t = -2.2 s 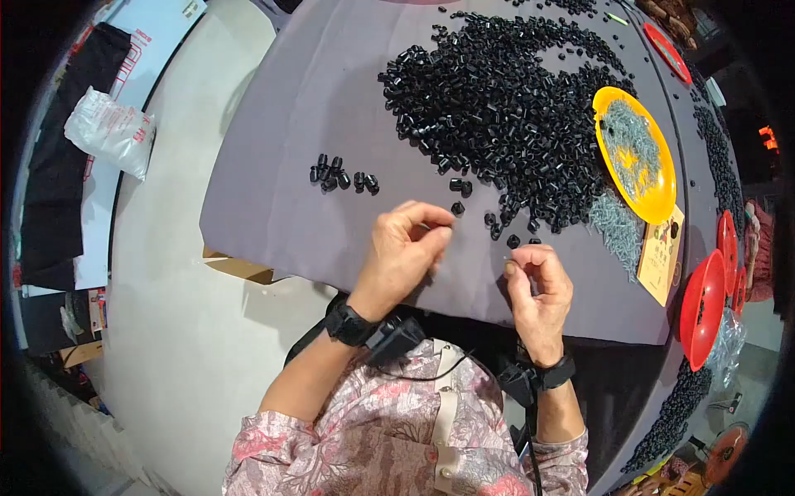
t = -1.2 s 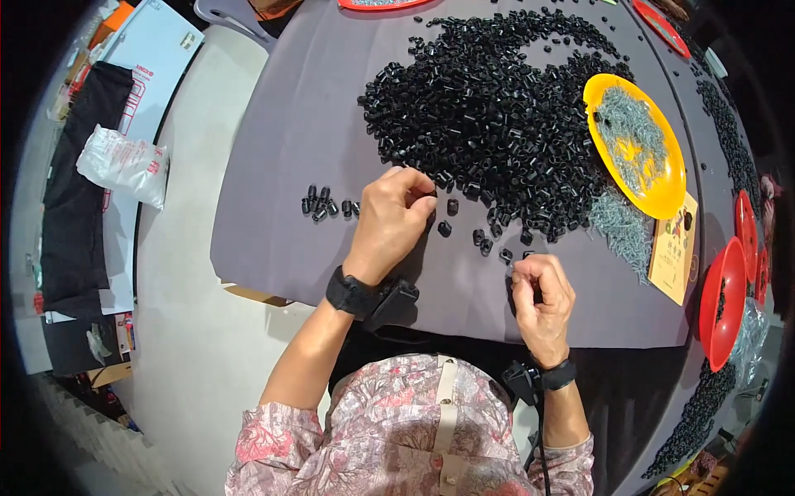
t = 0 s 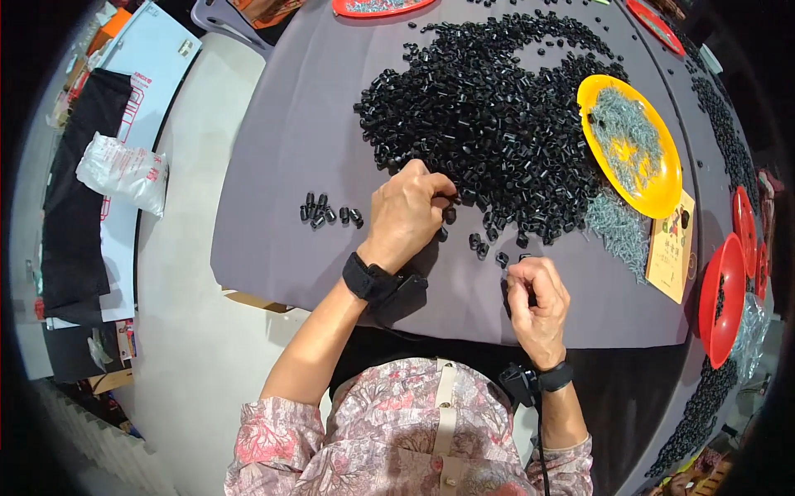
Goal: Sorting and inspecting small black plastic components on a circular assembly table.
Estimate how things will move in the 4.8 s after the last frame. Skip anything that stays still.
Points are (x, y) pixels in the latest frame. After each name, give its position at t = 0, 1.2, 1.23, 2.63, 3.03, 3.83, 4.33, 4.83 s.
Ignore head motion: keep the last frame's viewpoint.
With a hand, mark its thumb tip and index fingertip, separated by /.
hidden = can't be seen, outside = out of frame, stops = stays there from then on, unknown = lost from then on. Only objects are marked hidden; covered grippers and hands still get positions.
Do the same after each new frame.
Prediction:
small black plastic insert: hidden (467, 254) (469, 260) (467, 301) (464, 316) (411, 263) (444, 261) (466, 270)
thin grey pin: hidden (505, 278) (503, 280) (476, 301) (469, 320) (417, 260) (451, 258) hidden
black plastic cap: hidden (434, 224) (434, 224) (434, 224) (434, 224) (462, 238) (482, 248) (481, 260)
left hand: (440, 199)/(445, 189) (461, 254)/(469, 248) (462, 259)/(471, 254) (460, 297)/(466, 292) (459, 313)/(465, 310) (402, 264)/(414, 250) (431, 261)/(442, 252) (459, 268)/(464, 258)
right hand: (520, 280)/(517, 273) (512, 286)/(512, 277) (509, 287)/(510, 276) (487, 306)/(483, 289) (482, 318)/(476, 308) (445, 248)/(427, 230) (470, 249)/(459, 244) (480, 267)/(474, 256)

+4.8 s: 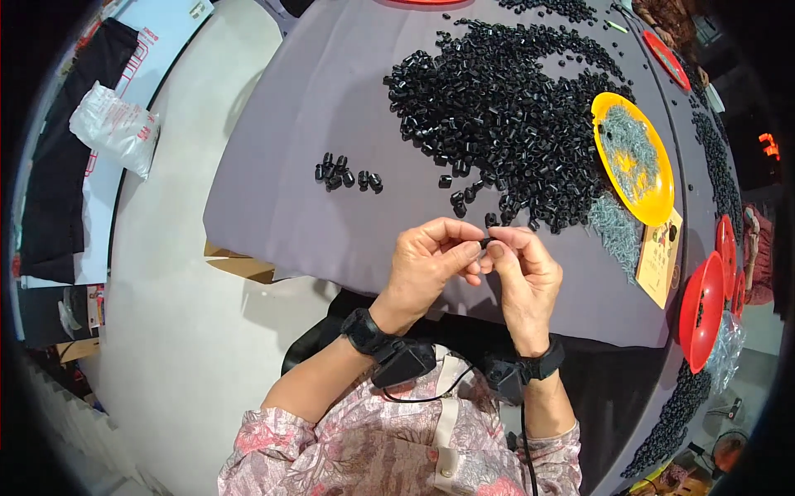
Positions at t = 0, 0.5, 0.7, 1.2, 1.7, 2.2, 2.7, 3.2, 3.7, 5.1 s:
black plastic cap: (487, 242) (484, 246) (486, 246) hidden hidden hidden hidden hidden hidden (371, 171)
left hand: (475, 241)/(479, 234) (474, 246)/(475, 239) (475, 242)/(477, 236) (477, 245)/(486, 238) (481, 247)/(482, 250) (475, 255)/(472, 262) (481, 255)/(478, 251) (440, 253)/(448, 246) (409, 159)/(416, 153) (450, 187)/(452, 176)
right hand: (494, 243)/(489, 232) (490, 247)/(484, 236) (492, 247)/(487, 237) (492, 257)/(486, 243) (486, 267)/(484, 236) (485, 262)/(482, 256) (569, 243)/(572, 237) (589, 236)/(591, 234) (592, 237)/(595, 236) (571, 250)/(572, 245)

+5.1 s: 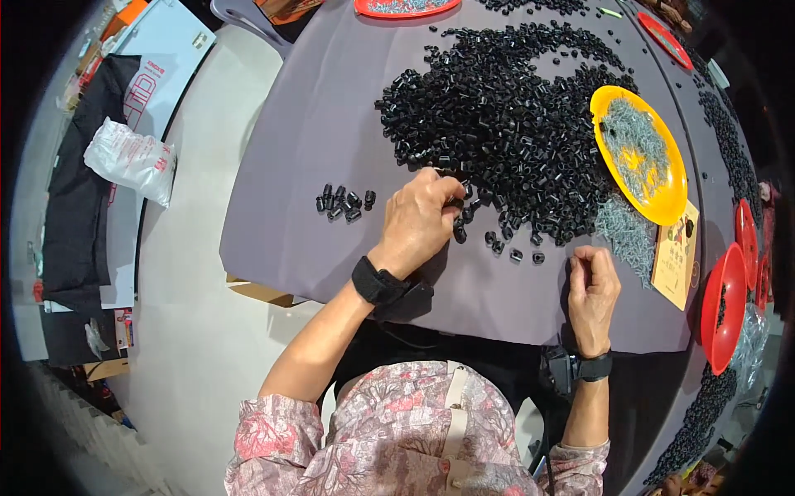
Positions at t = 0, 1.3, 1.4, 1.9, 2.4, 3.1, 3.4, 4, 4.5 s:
small black plastic insert: hidden hidden hidden (494, 256) (488, 274) (411, 253) (419, 252) (460, 259) hidden
thin grey pin: hidden hidden hidden (511, 260) (493, 275) (417, 251) (425, 249) hidden hidden
black plastic cap: hidden hidden hidden (421, 230) (421, 230) (419, 230) (440, 231) (461, 258) (475, 267)
left hand: (451, 206)/(452, 195) (457, 196)/(458, 185) (454, 193)/(455, 185) (485, 251)/(494, 247) (482, 271)/(489, 269) (399, 253)/(411, 243) (408, 252)/(419, 244) (450, 258)/(457, 251) (469, 265)/(473, 257)
right hand: (580, 260)/(581, 255) (581, 266)/(580, 257) (581, 264)/(580, 256) (524, 266)/(520, 259) (503, 278)/(505, 262) (439, 237)/(428, 220) (455, 243)/(442, 228) (474, 261)/(466, 251) (488, 268)/(480, 258)

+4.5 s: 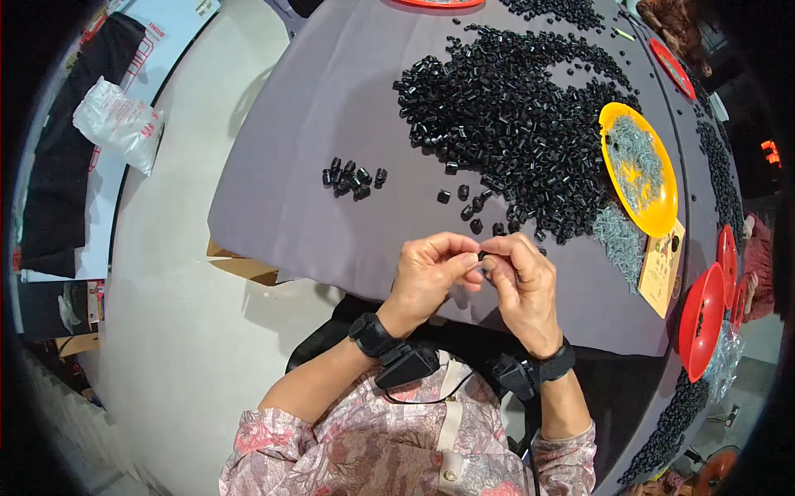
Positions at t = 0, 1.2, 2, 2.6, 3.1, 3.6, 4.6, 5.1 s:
left hand: (473, 254)/(476, 246) (478, 271)/(486, 272) (465, 265)/(473, 275) (429, 230)/(428, 243) (395, 181)/(390, 178) (441, 174)/(450, 166) (418, 167)/(428, 162) (413, 156)/(417, 149)
right hand: (493, 258)/(488, 247) (494, 280)/(483, 255) (476, 279)/(474, 241) (601, 256)/(598, 243) (606, 244)/(602, 233) (593, 265)/(593, 255) (591, 256)/(590, 251) (594, 253)/(590, 247)

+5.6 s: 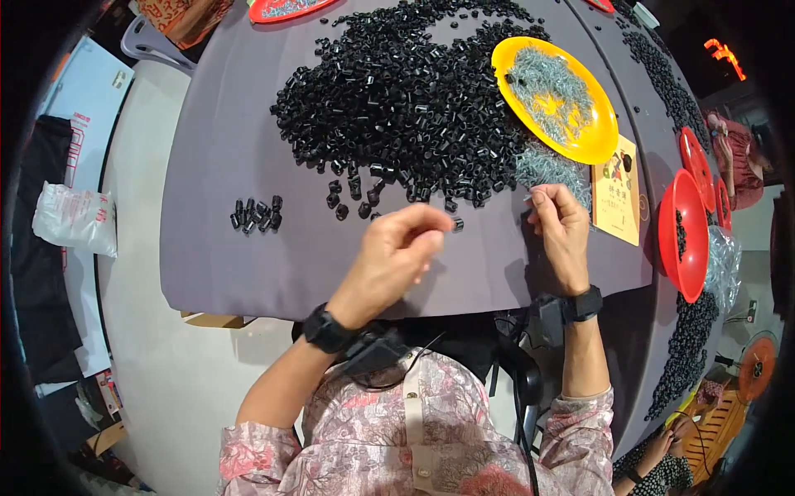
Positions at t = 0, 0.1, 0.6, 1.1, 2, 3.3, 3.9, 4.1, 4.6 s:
small black plastic insert: hidden hidden hidden hidden (447, 241) (347, 249) (349, 237) (355, 236) (366, 236)
thin grey pin: (528, 197) (520, 208) (500, 215) (489, 218) (456, 240) (351, 244) (353, 234) (360, 233) hidden
black plastic cap: hidden hidden hidden hidden (339, 212) (341, 208) (351, 222) (351, 230) (361, 235)
left hand: (436, 232)/(448, 225) (468, 227)/(481, 223) (490, 215)/(490, 221) (483, 220)/(491, 229) (443, 245)/(447, 229) (344, 251)/(346, 239) (346, 240)/(350, 230) (352, 239)/(357, 228) (361, 237)/(361, 225)
right hand: (536, 193)/(531, 198) (529, 201)/(523, 206) (512, 211)/(505, 210) (514, 210)/(507, 197) (471, 234)/(466, 237) (365, 202)/(354, 195) (373, 219)/(360, 213) (379, 225)/(357, 217) (383, 234)/(368, 226)

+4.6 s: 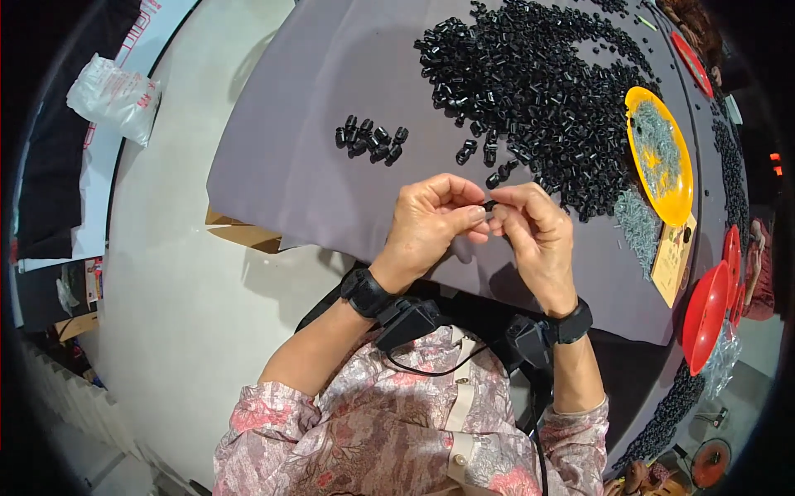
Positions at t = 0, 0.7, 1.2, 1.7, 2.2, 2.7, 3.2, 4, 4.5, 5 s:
black plastic cap: (491, 205) (499, 219) (503, 221) hidden hidden hidden (380, 135) hidden hidden hidden
thin grey pin: hidden hidden hidden hidden hidden hidden hidden (528, 247) (532, 231) hidden
left hand: (481, 206)/(481, 194) (488, 217)/(490, 210) (493, 220)/(496, 213) (482, 220)/(493, 212) (480, 226)/(487, 224) (490, 221)/(487, 219) (374, 144)/(372, 136) (469, 175)/(467, 168) (478, 203)/(480, 198) (477, 156)/(472, 151)
right hand: (502, 211)/(493, 199) (507, 220)/(503, 210) (514, 223)/(509, 213) (500, 241)/(491, 220) (497, 240)/(493, 209) (561, 250)/(563, 229) (619, 243)/(622, 241) (537, 249)/(530, 244) (539, 236)/(535, 228) (587, 246)/(584, 241)

